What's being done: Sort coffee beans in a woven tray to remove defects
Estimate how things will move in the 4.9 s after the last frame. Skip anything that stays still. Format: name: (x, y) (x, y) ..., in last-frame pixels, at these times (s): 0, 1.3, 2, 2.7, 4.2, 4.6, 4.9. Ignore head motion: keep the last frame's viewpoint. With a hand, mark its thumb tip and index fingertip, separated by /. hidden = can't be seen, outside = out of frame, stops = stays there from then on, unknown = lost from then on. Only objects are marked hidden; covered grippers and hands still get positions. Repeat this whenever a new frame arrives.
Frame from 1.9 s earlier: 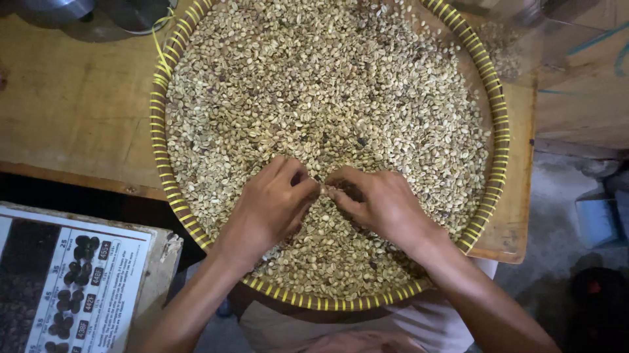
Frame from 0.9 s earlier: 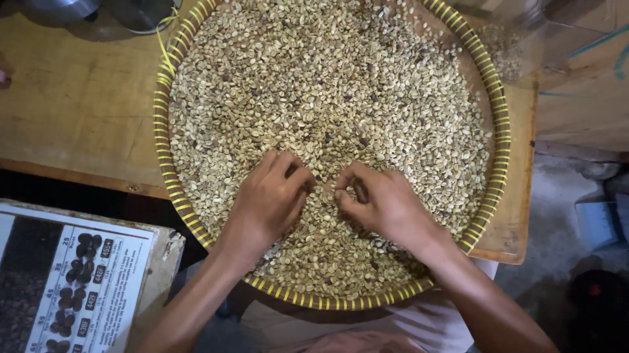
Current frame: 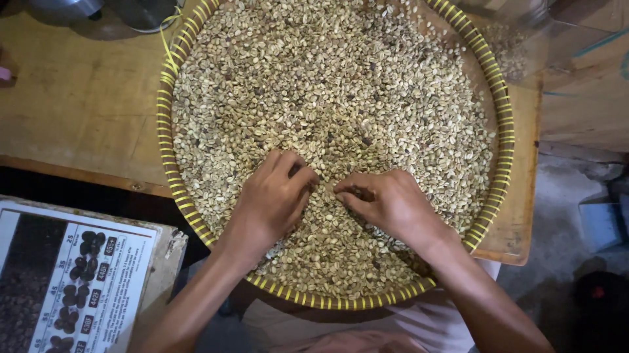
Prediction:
left hand: (306, 191)/(310, 189) (328, 200)/(323, 190) (301, 176)/(307, 164) (299, 170)/(301, 162) (295, 169)/(309, 156) (266, 146)/(279, 137) (270, 149)/(273, 140)
right hand: (343, 204)/(334, 198) (374, 169)/(355, 178) (385, 152)/(361, 150) (330, 212)/(339, 197) (347, 196)/(332, 183) (306, 220)/(299, 200) (345, 182)/(339, 172)

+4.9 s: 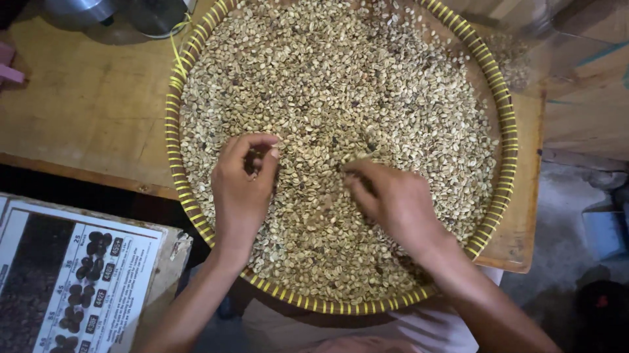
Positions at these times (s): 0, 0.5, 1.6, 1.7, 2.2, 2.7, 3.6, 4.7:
left hand: (277, 155)/(279, 146) (281, 159)/(286, 153) (296, 176)/(306, 174) (308, 179)/(323, 174) (275, 197)/(284, 194) (276, 184)/(293, 168) (283, 204)/(286, 188) (295, 205)/(300, 193)
right hand: (349, 188)/(344, 178) (335, 207)/(318, 202) (343, 151)/(336, 172) (347, 145)/(340, 164) (360, 133)/(353, 158) (345, 139)/(327, 152) (303, 198)/(296, 187) (330, 157)/(328, 155)

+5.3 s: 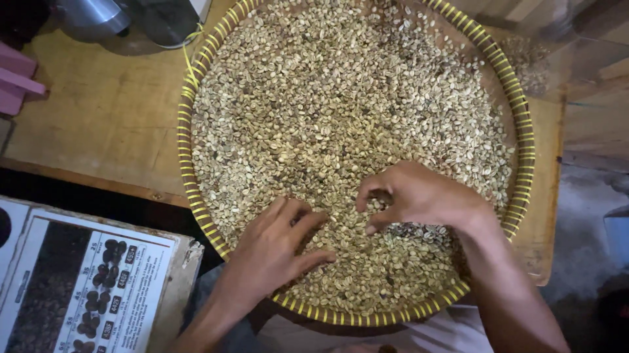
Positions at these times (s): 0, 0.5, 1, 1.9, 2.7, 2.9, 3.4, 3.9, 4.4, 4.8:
left hand: (334, 258)/(325, 213) (310, 220)/(309, 208) (300, 216)/(299, 199) (300, 225)/(309, 198) (283, 216)/(294, 207) (281, 217)/(295, 214) (281, 217)/(297, 214) (285, 219)/(297, 213) (291, 210)/(291, 183) (284, 216)/(296, 210)
right hand: (368, 234)/(357, 219) (343, 215)/(339, 211) (339, 185)/(325, 167) (340, 202)/(315, 193) (310, 193)/(308, 192) (322, 192)/(316, 184) (337, 171)/(329, 176) (338, 167)/(333, 183) (351, 155)/(335, 173) (352, 155)/(335, 157)

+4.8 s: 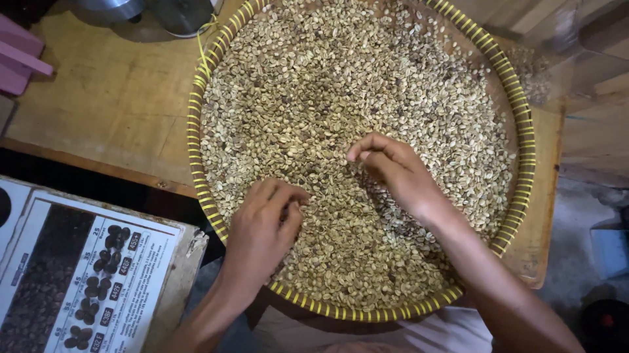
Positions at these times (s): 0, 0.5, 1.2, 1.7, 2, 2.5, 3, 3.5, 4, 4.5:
left hand: (294, 209)/(306, 205) (287, 207)/(296, 184) (300, 222)/(309, 227) (300, 203)/(297, 177) (291, 203)/(294, 190) (298, 203)/(301, 179) (299, 203)/(304, 182) (299, 206)/(309, 182) (322, 226)/(329, 205) (303, 200)/(299, 168)
right hand: (365, 152)/(347, 154) (335, 207)/(323, 208) (340, 204)/(314, 193) (340, 190)/(327, 169) (347, 201)/(333, 210) (344, 186)/(330, 176) (318, 192)/(313, 182) (323, 186)/(319, 189) (361, 169)/(351, 172) (356, 166)/(353, 174)

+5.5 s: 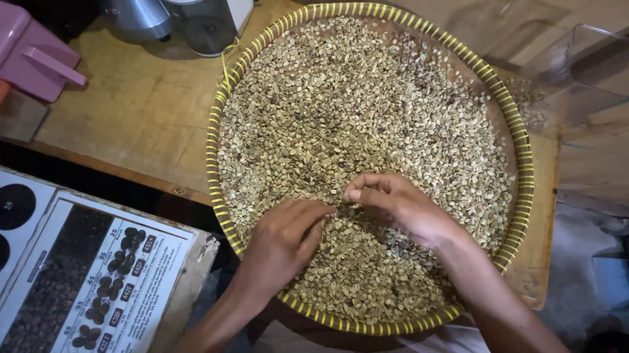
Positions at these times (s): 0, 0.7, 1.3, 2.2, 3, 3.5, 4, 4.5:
left hand: (322, 226)/(334, 206) (293, 206)/(293, 172) (301, 209)/(299, 176) (302, 209)/(303, 177) (304, 212)/(307, 182) (322, 233)/(343, 215) (343, 238)/(333, 222) (324, 218)/(320, 209)
right hand: (354, 197)/(348, 204) (337, 198)/(325, 178) (368, 178)/(368, 152) (369, 187)/(358, 171) (346, 198)/(354, 182) (343, 204)/(334, 194) (402, 162)/(398, 161) (401, 172)/(401, 171)

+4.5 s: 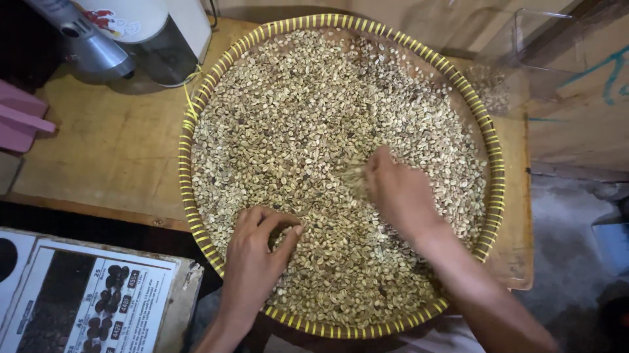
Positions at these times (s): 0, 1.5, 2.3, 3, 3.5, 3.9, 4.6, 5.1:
left hand: (298, 230)/(295, 221) (305, 233)/(303, 220) (277, 226)/(289, 208) (281, 231)/(296, 218) (288, 236)/(301, 229) (287, 228)/(288, 200) (305, 238)/(303, 218) (301, 233)/(299, 229)
right hand: (369, 174)/(369, 174) (332, 223)/(326, 208) (327, 226)/(305, 225) (338, 206)/(325, 212) (338, 209)/(328, 222) (324, 225)/(304, 222) (324, 257)/(311, 250) (337, 233)/(339, 233)

